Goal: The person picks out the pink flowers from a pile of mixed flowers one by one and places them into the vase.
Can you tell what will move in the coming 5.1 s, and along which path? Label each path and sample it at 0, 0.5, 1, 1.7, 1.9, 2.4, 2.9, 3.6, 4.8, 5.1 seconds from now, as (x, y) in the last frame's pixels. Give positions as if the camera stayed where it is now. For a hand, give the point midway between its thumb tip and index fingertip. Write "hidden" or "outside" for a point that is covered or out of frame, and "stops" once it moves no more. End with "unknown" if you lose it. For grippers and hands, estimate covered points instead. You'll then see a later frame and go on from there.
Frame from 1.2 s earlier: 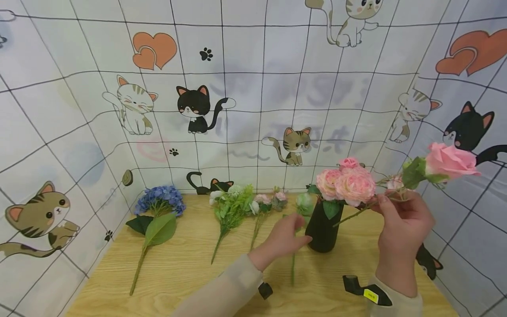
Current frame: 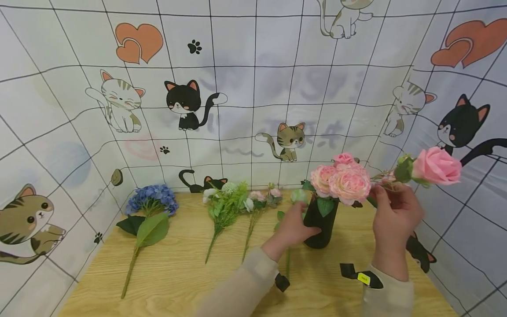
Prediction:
single pink rose: (435, 167) (427, 167) (402, 164) (372, 160) (374, 160) (365, 173) (363, 175) (367, 179) stops
right hand: (384, 181) (380, 181) (368, 182) (354, 189) (352, 190) (345, 190) (340, 192) (340, 198) (332, 201) (331, 200)

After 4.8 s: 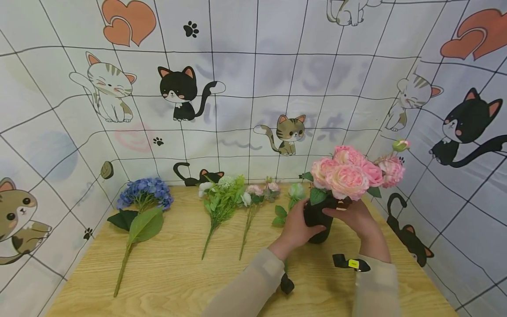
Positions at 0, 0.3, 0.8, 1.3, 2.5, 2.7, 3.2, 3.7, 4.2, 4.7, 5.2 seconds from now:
right hand: (333, 197) (332, 196) (326, 192) (323, 190) stops

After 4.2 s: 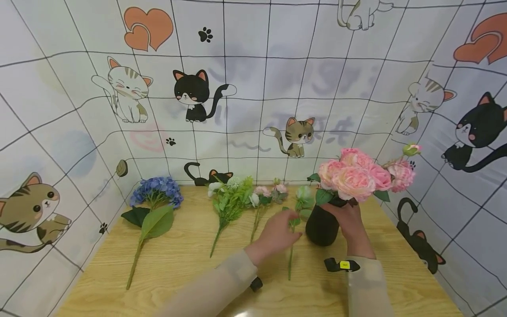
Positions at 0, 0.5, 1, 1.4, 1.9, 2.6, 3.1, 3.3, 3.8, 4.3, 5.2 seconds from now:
left hand: (303, 225) (286, 224) (275, 224) (270, 227) (265, 236) (261, 241) (255, 245) (250, 242) (249, 246) (247, 246) (257, 239)
right hand: (333, 191) (332, 190) (331, 190) (331, 189) (333, 191) (332, 190) (332, 189) (332, 189) (332, 189) (332, 190) (347, 197)

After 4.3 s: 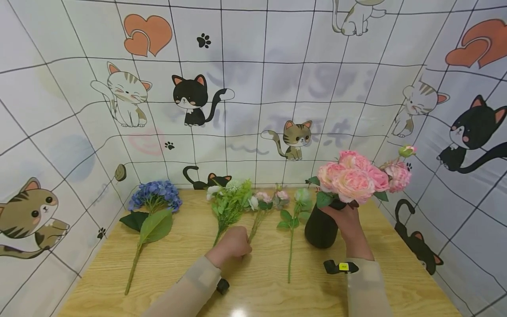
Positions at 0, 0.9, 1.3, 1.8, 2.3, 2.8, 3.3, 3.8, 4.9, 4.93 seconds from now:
pale pink peony spray with bud: (265, 205) (271, 198) (276, 185) (278, 178) (278, 171) (278, 167) (281, 168) (286, 169) (291, 167) (291, 167)
left hand: (247, 249) (256, 242) (260, 235) (263, 231) (264, 227) (263, 225) (266, 226) (268, 227) stops
right hand: (330, 192) (345, 199) (346, 201) (367, 197) (405, 204) (418, 203) (411, 199) (393, 195) (363, 194) (361, 194)

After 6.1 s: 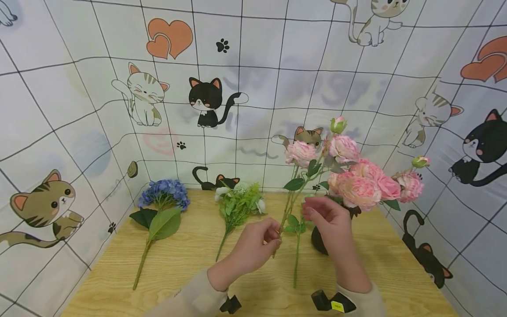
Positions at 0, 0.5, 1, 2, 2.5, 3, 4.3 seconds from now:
pale pink peony spray with bud: (309, 174) (314, 179) (319, 181) (327, 185) (333, 185) (357, 186) (440, 186)
left hand: (286, 237) (290, 242) (292, 243) (294, 246) (296, 246) (297, 250) (301, 244)
right hand: (308, 205) (300, 209) (295, 208) (298, 217) (302, 216) (317, 209) (384, 193)

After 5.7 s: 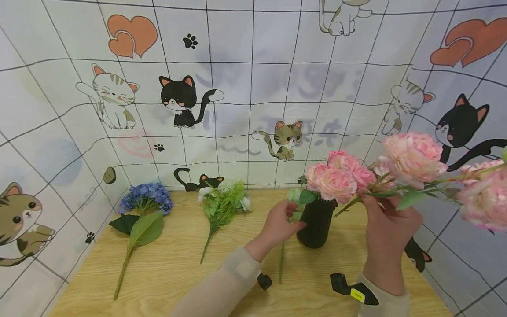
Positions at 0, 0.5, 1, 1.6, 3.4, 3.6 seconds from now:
pale pink peony spray with bud: (422, 182) (424, 186) (424, 188) (426, 189) (379, 180) (344, 173)
left hand: (306, 216) (312, 210) (320, 210) (323, 216) stops
right hand: (373, 185) (378, 182) (382, 180) (382, 178) (339, 190) (333, 198)

